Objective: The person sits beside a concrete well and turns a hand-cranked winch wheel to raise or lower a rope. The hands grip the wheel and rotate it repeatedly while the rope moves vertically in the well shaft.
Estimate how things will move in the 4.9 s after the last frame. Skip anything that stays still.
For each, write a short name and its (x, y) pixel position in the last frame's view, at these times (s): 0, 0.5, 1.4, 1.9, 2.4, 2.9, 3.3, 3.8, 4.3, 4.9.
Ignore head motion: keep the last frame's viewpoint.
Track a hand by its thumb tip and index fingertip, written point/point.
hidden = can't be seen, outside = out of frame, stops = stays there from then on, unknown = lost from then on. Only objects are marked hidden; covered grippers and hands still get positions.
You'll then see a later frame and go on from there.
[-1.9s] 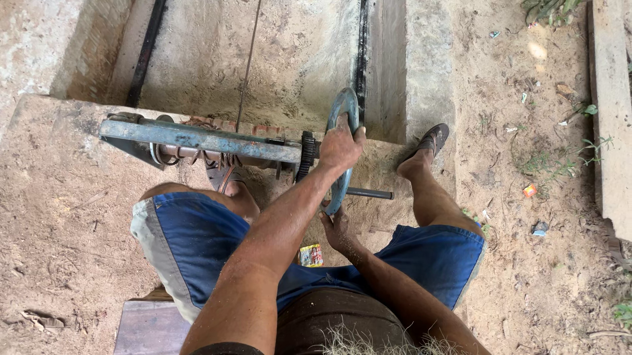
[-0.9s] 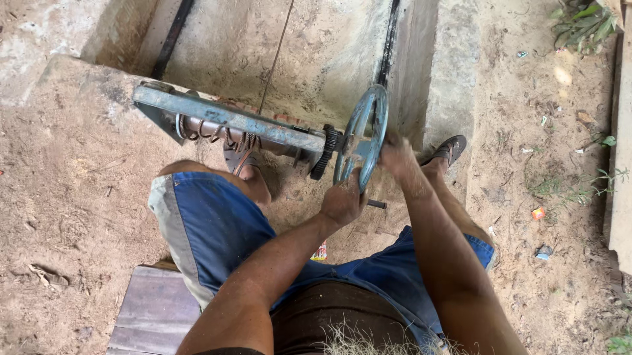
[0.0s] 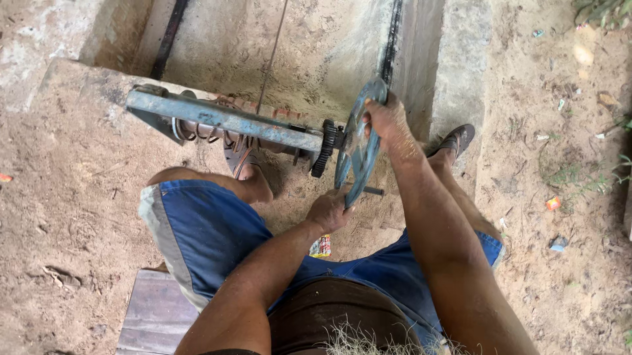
left hand: (352, 207)/(352, 190) (334, 170)/(332, 171) (387, 104)/(368, 107) (380, 142)/(363, 123) (373, 173)/(363, 146) (373, 179)/(358, 149) (376, 180)/(359, 148) (360, 155)/(355, 142) (356, 134)/(354, 129) (371, 113)/(365, 120)
right hand: (367, 102)/(366, 104) (360, 149)/(380, 132) (347, 177)/(354, 167) (339, 203)/(341, 194) (378, 144)/(372, 140) (372, 91)/(376, 99) (367, 103)/(373, 95) (372, 111)/(373, 103) (365, 135)/(386, 111) (364, 144)/(384, 123)

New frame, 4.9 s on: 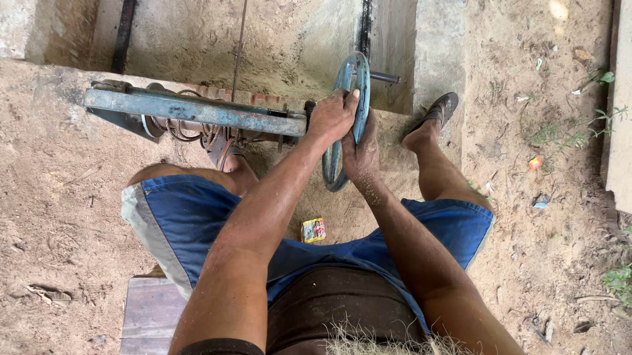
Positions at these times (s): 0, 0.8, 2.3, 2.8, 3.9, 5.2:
left hand: (355, 97)/(350, 103) (371, 96)/(351, 93) (322, 180)/(316, 182) (340, 65)/(327, 64) (345, 129)/(325, 119) (306, 140)/(306, 132)
right hand: (350, 130)/(369, 107) (382, 139)/(363, 136) (338, 93)/(352, 78) (330, 143)/(338, 138) (347, 146)/(344, 149) (335, 107)/(353, 97)

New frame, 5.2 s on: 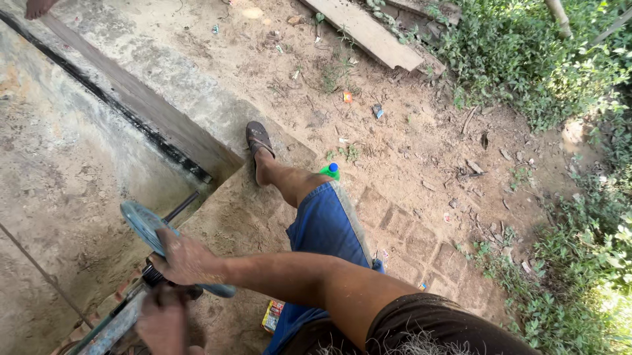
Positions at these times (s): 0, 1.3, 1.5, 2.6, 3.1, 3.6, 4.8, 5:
blue metal winch handwheel: (175, 248) (169, 258) (167, 263) (162, 263) (151, 268) (164, 266) (178, 243) (173, 247)
left hand: (175, 291)/(166, 288) (142, 233)/(121, 243) (152, 253)/(137, 259) (141, 307)/(126, 308) (104, 248)/(117, 259) (149, 249)/(117, 258) (229, 272)/(192, 264) (218, 274)/(200, 263)
right hand: (153, 258)/(162, 231) (219, 281)/(216, 281) (176, 232)/(167, 229) (144, 284)/(144, 248) (192, 334)/(176, 281) (224, 326)/(196, 279) (135, 224)/(141, 203) (141, 228)/(138, 206)

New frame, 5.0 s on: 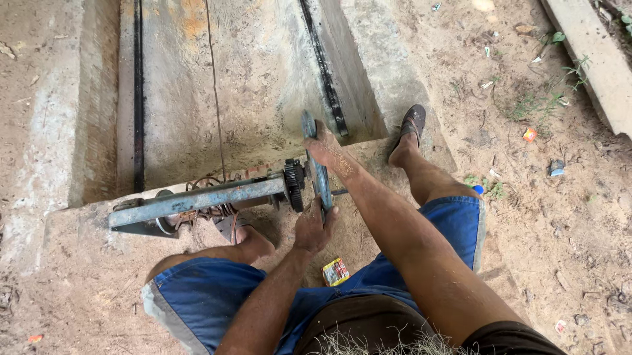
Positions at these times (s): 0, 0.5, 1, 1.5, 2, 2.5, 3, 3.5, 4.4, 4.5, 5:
blue metal winch handwheel: (317, 168) (322, 167) (318, 177) (309, 174) (298, 174) (299, 177) (293, 187) (300, 185) (308, 181) (305, 185) (306, 175)
left hand: (337, 210)/(325, 193) (296, 175)/(302, 177) (315, 125)/(313, 142) (326, 135)/(322, 146) (326, 196)/(316, 191) (326, 215)/(308, 195) (285, 196)/(273, 177) (294, 135)/(294, 145) (321, 151)/(315, 156) (321, 163)/(296, 143) (325, 208)/(307, 184)
right hand: (307, 139)/(312, 123) (317, 163)/(329, 131) (318, 202)/(329, 173) (312, 218)/(321, 187) (320, 141)/(323, 147) (293, 140)/(296, 139) (293, 172)/(306, 152) (301, 212)/(310, 182) (324, 207)/(313, 205) (330, 196)/(318, 207) (302, 143)/(313, 130)

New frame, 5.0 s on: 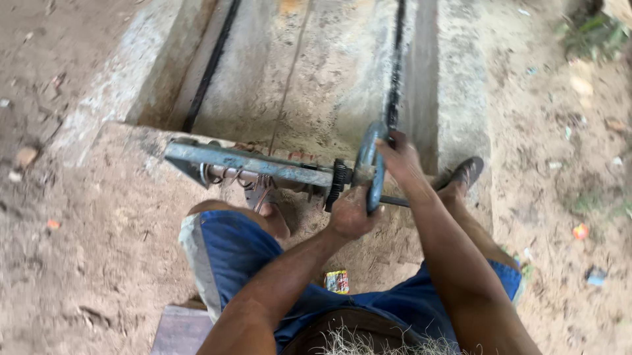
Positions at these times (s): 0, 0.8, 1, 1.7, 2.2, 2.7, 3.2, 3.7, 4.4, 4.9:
blue metal winch handwheel: (369, 173) (378, 164) (379, 162) (368, 168) (373, 158) (373, 167) (378, 164) (383, 160) (372, 173) (359, 178)
left hand: (378, 209)/(368, 181) (352, 166)/(351, 172) (364, 147)/(364, 152) (384, 143)/(372, 145) (379, 195)/(364, 183) (375, 220)/(364, 203) (352, 217)/(355, 210) (371, 131)/(363, 125) (395, 134)/(374, 132) (385, 163)/(370, 171)
right hand: (377, 142)/(389, 134) (371, 182)/(381, 175) (364, 197)/(369, 189) (347, 222)/(344, 214) (384, 163)/(378, 167) (372, 126)/(372, 132) (375, 153)/(388, 142) (370, 189)/(388, 171) (368, 208)/(364, 198) (408, 165)/(383, 174)

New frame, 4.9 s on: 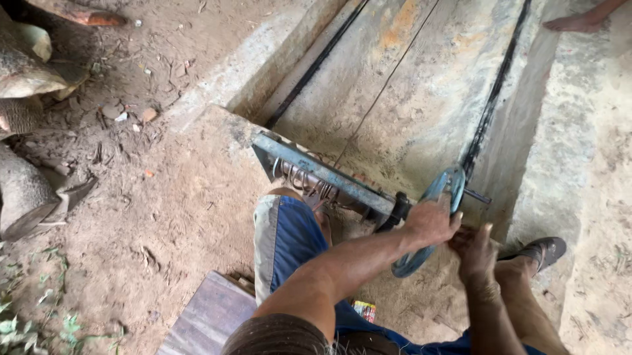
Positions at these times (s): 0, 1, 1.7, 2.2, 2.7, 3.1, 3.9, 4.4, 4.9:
blue metal winch handwheel: (431, 221) (438, 215) (444, 214) (439, 216) (438, 211) (443, 206) (437, 214) (446, 210) (452, 207)
left hand: (464, 215)/(444, 218) (439, 249)/(431, 223) (453, 167)/(445, 162) (472, 180)/(454, 185) (462, 206)/(445, 186) (446, 242)/(436, 213) (427, 265)/(424, 245) (413, 237)/(413, 233) (474, 164)/(458, 167)
right hand: (491, 224)/(459, 225) (450, 196)/(450, 200) (437, 223)/(450, 218) (417, 250)/(424, 244) (436, 271)/(434, 272) (475, 181)/(469, 196) (451, 176)/(450, 180) (445, 209)/(451, 208) (437, 227)/(448, 224)

